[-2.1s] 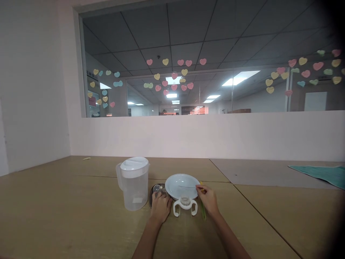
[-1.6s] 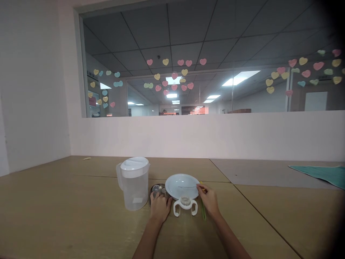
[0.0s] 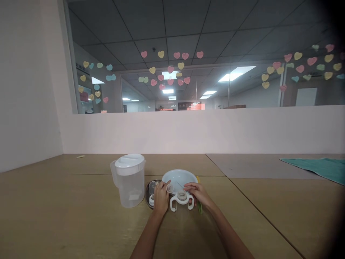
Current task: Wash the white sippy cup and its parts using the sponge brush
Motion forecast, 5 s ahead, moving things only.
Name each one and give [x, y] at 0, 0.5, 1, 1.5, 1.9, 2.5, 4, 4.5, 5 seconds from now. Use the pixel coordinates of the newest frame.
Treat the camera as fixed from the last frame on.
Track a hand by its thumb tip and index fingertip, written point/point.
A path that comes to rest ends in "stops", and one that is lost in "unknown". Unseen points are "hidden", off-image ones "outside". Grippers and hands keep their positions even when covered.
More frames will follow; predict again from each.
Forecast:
thin wire straw brush: [180, 185] [183, 180] [180, 179] [177, 171] [176, 178] [175, 179] hidden hidden hidden
left hand: [168, 188]/[172, 181] [169, 187]/[172, 186] [170, 187]/[172, 190] [171, 187]/[174, 189] [171, 187]/[173, 189] [171, 188]/[173, 191] [174, 186]/[176, 188] stops
right hand: [188, 189]/[185, 187] [190, 184]/[190, 181] [185, 178]/[185, 178] [184, 158]/[180, 163] [180, 160]/[179, 172] [177, 163]/[177, 174] [174, 176]/[175, 188] [174, 184]/[174, 190] [176, 184]/[175, 193]

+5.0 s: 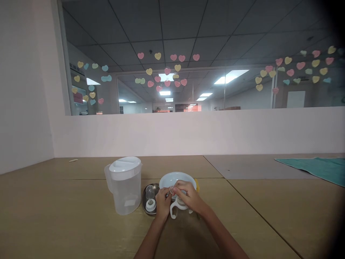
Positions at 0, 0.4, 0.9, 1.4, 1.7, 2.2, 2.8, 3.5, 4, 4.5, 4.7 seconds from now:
right hand: [175, 188]/[173, 198] [178, 189]/[174, 201] [177, 190]/[173, 201] [176, 190]/[172, 199] [175, 190]/[172, 199] [176, 189]/[176, 192] [174, 189]/[175, 194] [175, 187]/[174, 194] [177, 186]/[173, 189] stops

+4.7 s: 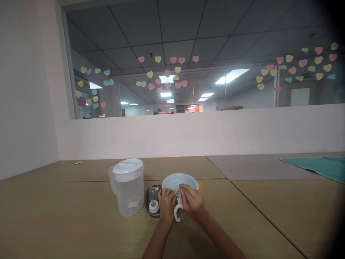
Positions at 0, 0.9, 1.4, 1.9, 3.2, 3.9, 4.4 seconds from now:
clear straw with round valve: [177, 193] [175, 191] [176, 192] [178, 192] [185, 191] [196, 185] [190, 183]
thin wire straw brush: hidden [187, 184] [185, 188] hidden [177, 190] stops
left hand: [175, 194]/[179, 196] [175, 193]/[177, 197] [175, 195]/[178, 198] [177, 196]/[180, 195] [187, 220]/[186, 207] [180, 210]/[184, 199] [157, 198]/[160, 190]
right hand: [182, 192]/[176, 189] [198, 177]/[195, 177] [192, 184]/[192, 178] [180, 190]/[177, 190] [186, 189]/[181, 189] [193, 176]/[193, 174] [189, 178]/[189, 176]

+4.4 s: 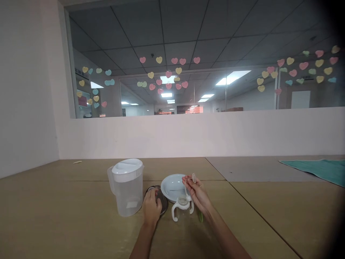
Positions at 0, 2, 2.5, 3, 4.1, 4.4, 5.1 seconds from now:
white screw lid with spout: hidden [178, 196] [188, 195] [192, 193] [183, 197] stops
left hand: [156, 199]/[159, 191] [181, 206]/[188, 204] unknown
right hand: [188, 179]/[189, 177] [179, 196]/[174, 190] [187, 191]/[184, 189] [191, 189]/[188, 186] [180, 193]/[180, 189] [180, 193]/[179, 191] [183, 192]/[181, 192]

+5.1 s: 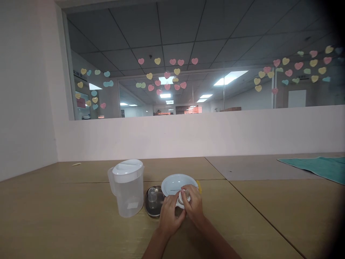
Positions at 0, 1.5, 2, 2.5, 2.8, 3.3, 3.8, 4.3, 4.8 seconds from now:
right hand: [184, 192]/[182, 191] [182, 193]/[179, 194] [181, 192]/[179, 194] [181, 192]/[179, 194] [181, 192]/[180, 194] [181, 191]/[180, 194] [182, 191]/[182, 195] [188, 188]/[188, 197] [187, 195]/[189, 206]

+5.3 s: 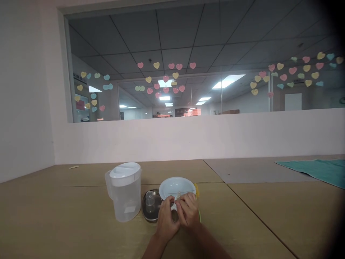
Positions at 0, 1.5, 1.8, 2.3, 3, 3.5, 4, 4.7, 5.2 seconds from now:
left hand: [179, 212]/[176, 198] [181, 213]/[176, 200] [180, 213]/[176, 199] [181, 214]/[176, 198] [159, 199]/[156, 189] [154, 202]/[152, 191] [155, 203]/[157, 197] [155, 204]/[157, 199] [154, 206]/[159, 200]
right hand: [180, 204]/[176, 206] [183, 199]/[181, 192] [180, 197]/[179, 191] [181, 197]/[179, 193] stops

